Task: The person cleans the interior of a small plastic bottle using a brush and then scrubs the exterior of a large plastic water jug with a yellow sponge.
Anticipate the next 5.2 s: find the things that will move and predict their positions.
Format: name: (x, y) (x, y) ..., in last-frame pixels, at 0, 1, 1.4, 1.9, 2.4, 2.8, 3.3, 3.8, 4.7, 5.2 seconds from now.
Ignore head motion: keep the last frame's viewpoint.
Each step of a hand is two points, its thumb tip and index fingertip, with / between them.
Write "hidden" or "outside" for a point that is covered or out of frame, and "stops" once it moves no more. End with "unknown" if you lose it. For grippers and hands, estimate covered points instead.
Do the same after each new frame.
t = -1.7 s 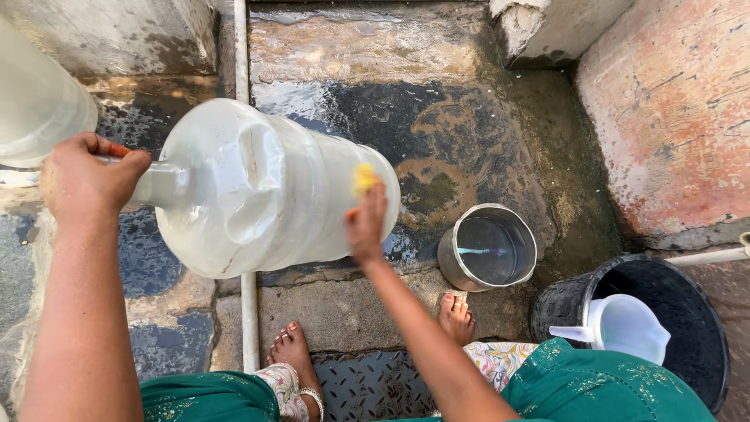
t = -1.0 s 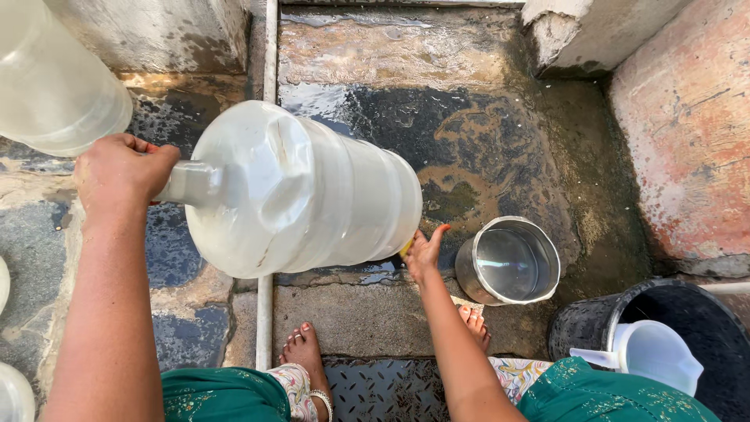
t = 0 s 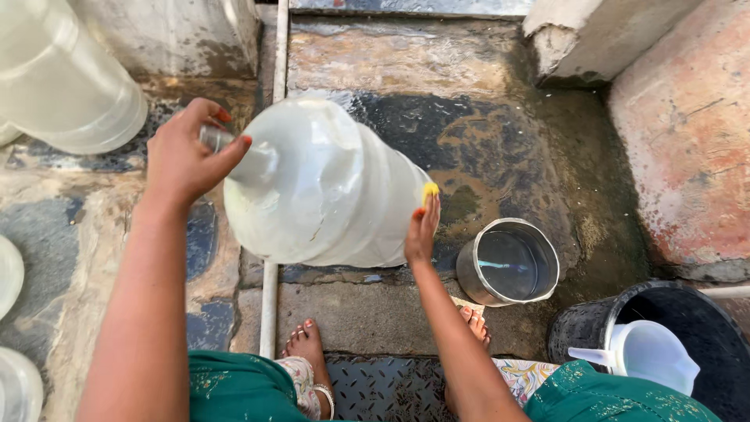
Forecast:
large translucent plastic water jug: (322, 188) (303, 187) (313, 185) (314, 185) (322, 190) (319, 205) (310, 203) (310, 193) (316, 177) (311, 176)
yellow sponge: (430, 192) (421, 186) (390, 179) (313, 199) (334, 201) (346, 162) (320, 215) (331, 243) (370, 182) (343, 162)
left hand: (244, 142)/(216, 120) (187, 136)/(160, 139) (193, 132)/(167, 140) (209, 124)/(185, 122) (245, 124)/(210, 120) (258, 135)/(226, 123) (242, 137)/(216, 129) (237, 131)/(208, 123) (219, 135)/(191, 130) (201, 134)/(177, 130)
right hand: (409, 212)/(424, 189) (424, 191)/(417, 183) (372, 217)/(393, 182) (307, 272)/(324, 200) (301, 274)/(324, 209) (314, 221)/(339, 162) (291, 287)/(297, 230) (310, 287)/(314, 246) (358, 233)/(376, 191) (348, 225)/(355, 169)

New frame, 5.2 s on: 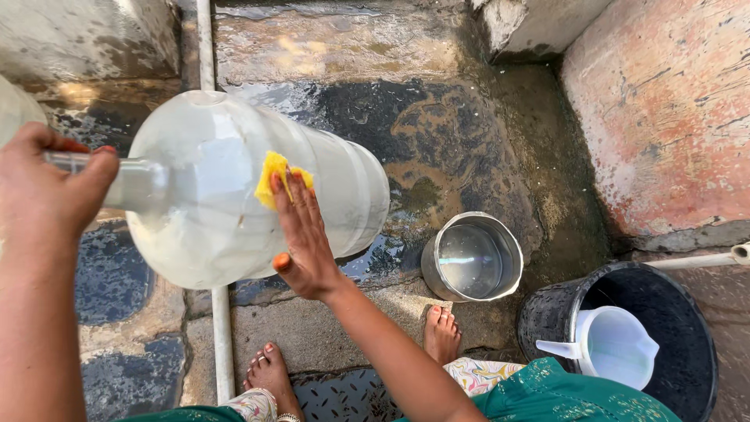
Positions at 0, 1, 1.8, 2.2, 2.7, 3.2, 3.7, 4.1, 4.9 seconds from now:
large translucent plastic water jug: (252, 191) (266, 211) (264, 215) (263, 210) (265, 204) (263, 201) (266, 211) (257, 227) (247, 259)
yellow sponge: (279, 181) (271, 198) (358, 202) (302, 197) (398, 193) (401, 196) (394, 181) (297, 153) (263, 211)
left hand: (107, 159)/(74, 158) (96, 156)/(52, 182) (119, 168)/(85, 168) (107, 167)/(79, 170) (87, 176)/(62, 180) (82, 181)/(55, 186) (127, 174)/(80, 173) (133, 174)/(82, 174) (133, 180)/(111, 174)
right hand: (291, 251)/(295, 186) (284, 259)/(289, 200) (338, 241)/(356, 207) (315, 266)/(315, 205) (376, 208)/(390, 187) (389, 210)/(395, 195) (394, 192)/(381, 177) (303, 160)/(294, 128) (263, 221)/(262, 164)

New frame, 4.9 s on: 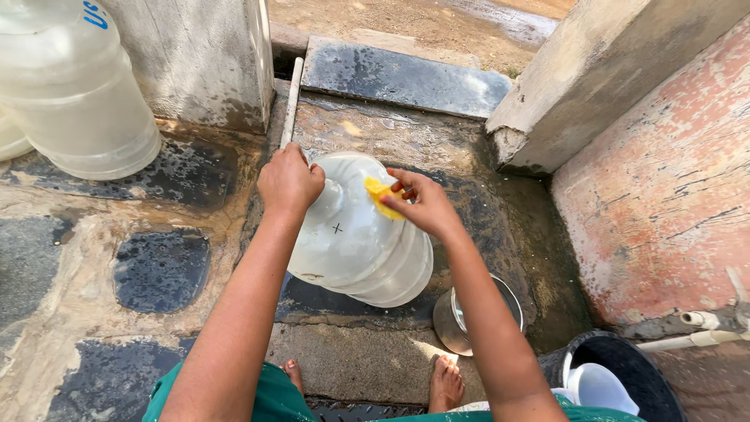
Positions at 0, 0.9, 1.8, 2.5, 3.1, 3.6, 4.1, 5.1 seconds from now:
large translucent plastic water jug: (357, 231) (358, 233) (356, 239) (351, 228) (349, 224) (342, 222) (346, 216) (345, 228)
yellow sponge: (384, 197) (344, 237) (354, 160) (406, 213) (413, 218) (431, 232) (431, 242) (426, 253)
left hand: (313, 167)/(300, 162) (318, 172)/(306, 167) (320, 174)/(306, 172) (294, 174)/(283, 173) (278, 173)/(268, 170) (266, 168)/(254, 168) (275, 164)/(263, 162) (285, 173)/(250, 167)
right hand: (386, 201)/(390, 171) (348, 256)/(344, 232) (337, 196)/(349, 161) (398, 248)/(401, 212) (419, 228)/(408, 212) (430, 229)/(422, 218) (419, 246)/(429, 234) (443, 250)/(420, 250)

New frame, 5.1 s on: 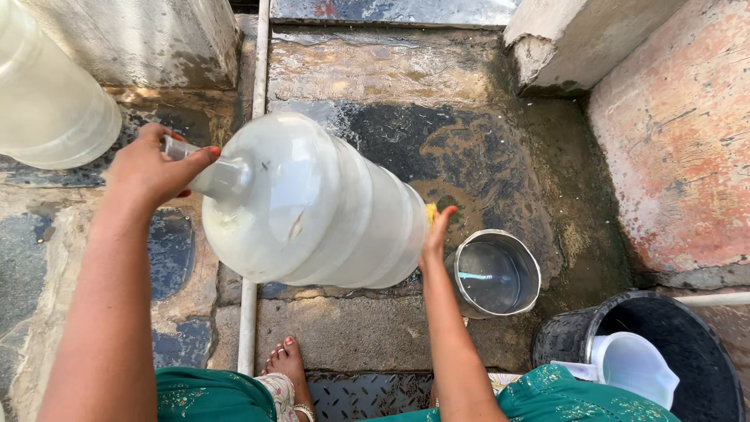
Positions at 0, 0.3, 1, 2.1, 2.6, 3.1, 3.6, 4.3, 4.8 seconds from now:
large translucent plastic water jug: (311, 207) (311, 209) (308, 219) (311, 215) (307, 205) (302, 206) (311, 194) (279, 183) (298, 147)
yellow sponge: (430, 213) (324, 176) (349, 168) (281, 198) (384, 193) (425, 197) (362, 203) (371, 234) (345, 242)
left hand: (213, 153)/(173, 149) (214, 155)/(174, 143) (200, 168)/(169, 155) (191, 170)/(156, 161) (185, 163)/(153, 158) (184, 159)/(152, 155) (196, 148)/(153, 152) (277, 149)/(261, 131) (356, 172)/(352, 146)
right hand: (448, 211)/(425, 209) (336, 234)/(334, 180) (359, 200)/(358, 174) (268, 269)/(275, 201) (367, 221)/(377, 193) (418, 206)/(426, 195) (332, 242)/(359, 208) (365, 219)/(376, 229) (313, 273)/(347, 238)

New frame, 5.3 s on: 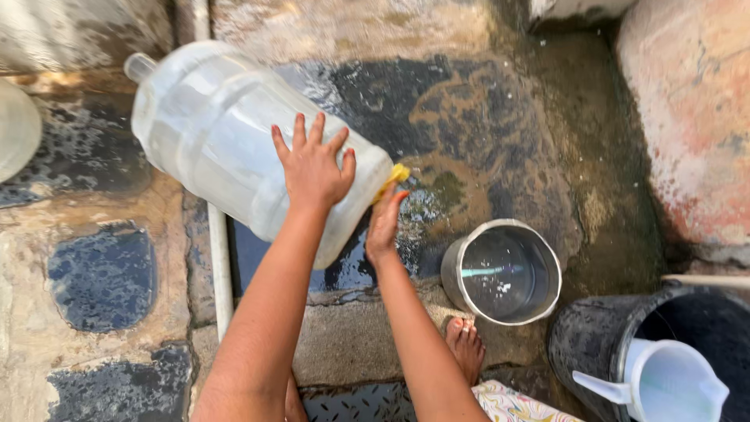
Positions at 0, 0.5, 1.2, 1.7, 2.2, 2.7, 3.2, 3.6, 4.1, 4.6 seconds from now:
large translucent plastic water jug: (255, 150) (256, 150) (266, 144) (272, 149) (265, 185) (263, 250) (286, 273) (275, 279) (298, 247) (319, 229)
yellow sponge: (394, 178) (380, 196) (395, 180) (364, 201) (381, 206) (379, 221) (259, 271) (384, 244) (429, 250) (456, 189)
left hand: (348, 153)/(344, 132) (350, 149)/(347, 130) (350, 157)/(351, 139) (347, 157)/(353, 141) (353, 185)/(350, 165) (235, 233)/(196, 190) (207, 259)/(206, 231) (227, 262)/(204, 232) (226, 246)/(196, 211) (222, 238)/(194, 239)
right hand: (403, 199)/(385, 179) (390, 215)/(370, 195) (408, 218)/(386, 184) (353, 251)/(355, 208) (392, 223)/(375, 198) (354, 245)/(380, 198) (241, 312)/(268, 252) (324, 264)/(378, 233) (380, 268)/(435, 242) (418, 192)/(453, 189)

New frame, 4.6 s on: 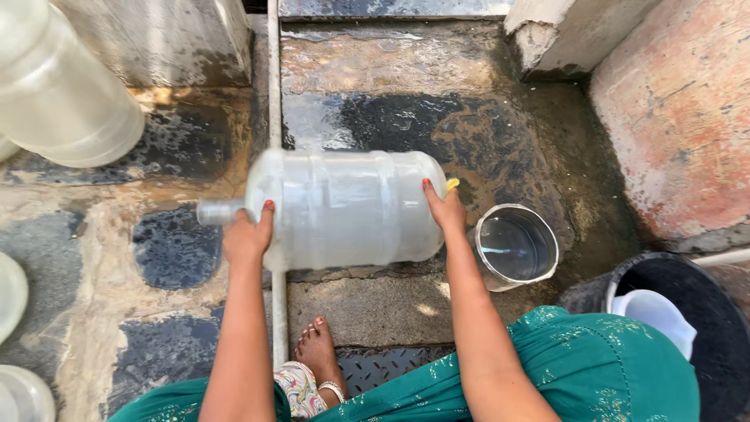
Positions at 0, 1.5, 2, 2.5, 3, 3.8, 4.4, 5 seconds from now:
large translucent plastic water jug: (343, 209) (348, 183) (355, 206) (349, 209) (355, 207) (359, 211) stops
yellow sponge: (451, 185) (452, 175) (414, 161) (426, 158) (439, 194) (336, 184) (351, 187) (412, 189)
left hand: (270, 205)/(242, 211) (288, 217)/(258, 215) (289, 203)/(256, 200) (290, 203)/(259, 199) (288, 199)/(261, 200) (275, 194)/(260, 199) stops
right hand: (423, 183)/(448, 189) (428, 175)/(438, 177) (373, 184)/(401, 159) (406, 167)/(427, 155) (400, 215)/(427, 189) (319, 212)/(342, 181) (326, 217)/(352, 181) (372, 216)/(403, 189)

